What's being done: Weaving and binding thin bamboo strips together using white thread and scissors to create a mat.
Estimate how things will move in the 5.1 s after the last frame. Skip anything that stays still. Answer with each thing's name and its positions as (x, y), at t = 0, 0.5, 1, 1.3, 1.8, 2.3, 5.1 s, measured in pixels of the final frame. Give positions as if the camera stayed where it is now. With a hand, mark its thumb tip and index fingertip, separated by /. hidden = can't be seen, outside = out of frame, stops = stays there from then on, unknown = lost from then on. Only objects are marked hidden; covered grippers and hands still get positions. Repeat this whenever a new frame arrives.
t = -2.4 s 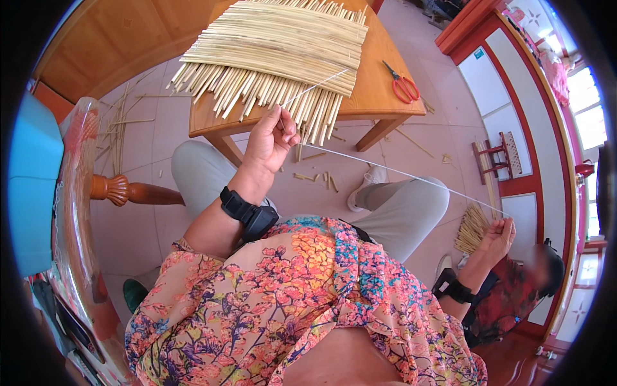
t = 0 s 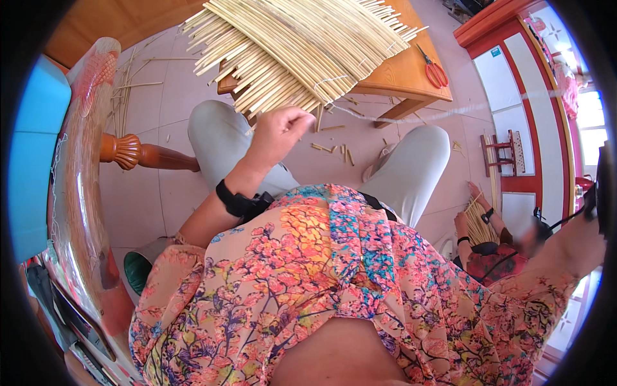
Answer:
bamboo strip mat: (299, 41) (309, 47) (296, 32) (297, 22) (306, 24) (308, 33) (307, 29)
white thread: hidden hidden hidden (381, 86) (373, 90) (345, 83) outside
left hand: (310, 124)/(308, 111) (323, 98)/(332, 100) (270, 90)/(276, 84) (278, 93)/(280, 85) (287, 88)/(285, 79) (275, 91)/(284, 88) (307, 100)/(310, 106)

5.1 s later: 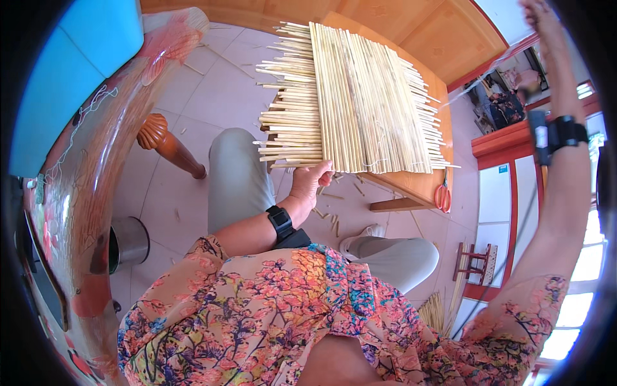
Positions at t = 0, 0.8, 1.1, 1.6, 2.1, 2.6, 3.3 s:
bamboo strip mat: (355, 101) (358, 99) (359, 107) (359, 112) (359, 111) (358, 113) (359, 118)
white thread: (463, 93) (384, 129) (384, 129) (384, 129) (384, 129) (384, 129) (387, 134)
left hand: (329, 160)/(328, 164) (326, 165)/(328, 167) (324, 161)/(325, 161) (312, 152)/(324, 161) (317, 159)/(322, 162) (325, 159)/(323, 153) (327, 159)/(323, 158)

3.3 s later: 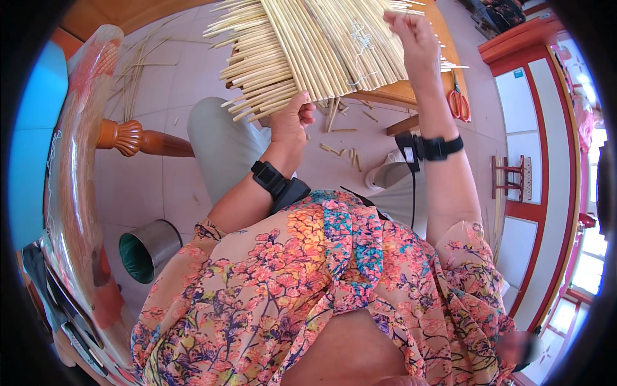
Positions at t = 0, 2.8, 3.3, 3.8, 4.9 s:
white thread: (362, 42) (398, 23) (362, 63) (359, 60) (354, 54)
left hand: (306, 90)/(303, 91) (301, 93)/(298, 94) (305, 91)/(303, 93) (305, 92)/(301, 92) (310, 89)/(316, 91)
right hand: (395, 18)/(391, 16) outside (357, 86)/(357, 80) (355, 32)/(358, 35) (320, 62)/(320, 68)

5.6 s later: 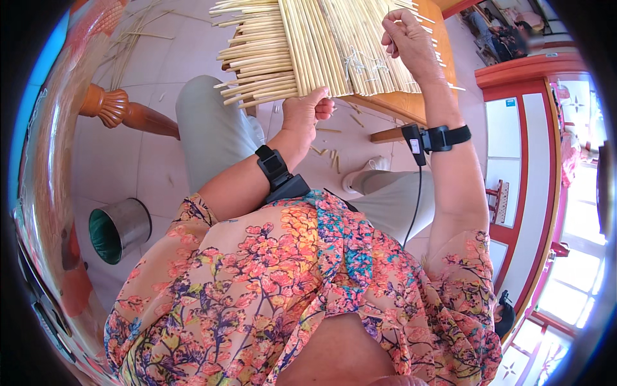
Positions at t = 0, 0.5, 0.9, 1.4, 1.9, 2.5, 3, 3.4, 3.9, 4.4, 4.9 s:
right hand: (382, 22)/(380, 25) (358, 76)/(360, 75) (358, 74)/(360, 76) (358, 75)/(361, 77) (357, 73)/(360, 76) (357, 74)/(357, 76) (353, 75)/(356, 76) (352, 75)/(355, 76) (352, 76)/(354, 77) stops

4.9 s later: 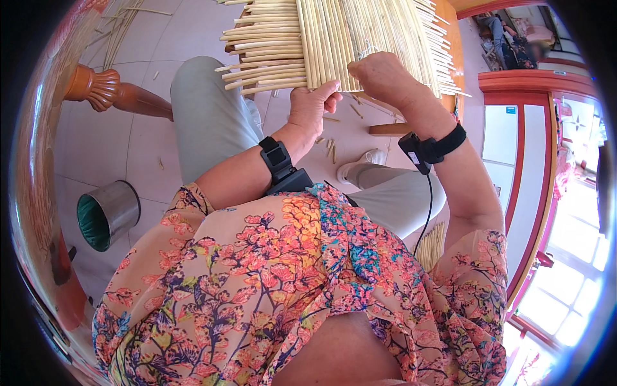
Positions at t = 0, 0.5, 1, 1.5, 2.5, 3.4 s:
bamboo strip mat: (342, 23) (342, 22) (339, 25) (339, 22) (345, 27) (355, 33)
white thread: (365, 53) (366, 53) (366, 56) (365, 55) (373, 58) (366, 70)
left hand: (337, 80)/(336, 83) (336, 83)/(336, 86) (336, 81)/(335, 85) (338, 84)/(335, 83) (340, 82)/(336, 85) (323, 82)/(320, 84)
right hand: (366, 73)/(363, 72) (363, 76)/(365, 76) (361, 78)/(358, 77) (357, 77)/(353, 70) (351, 85)/(352, 70) (329, 91)/(334, 80)

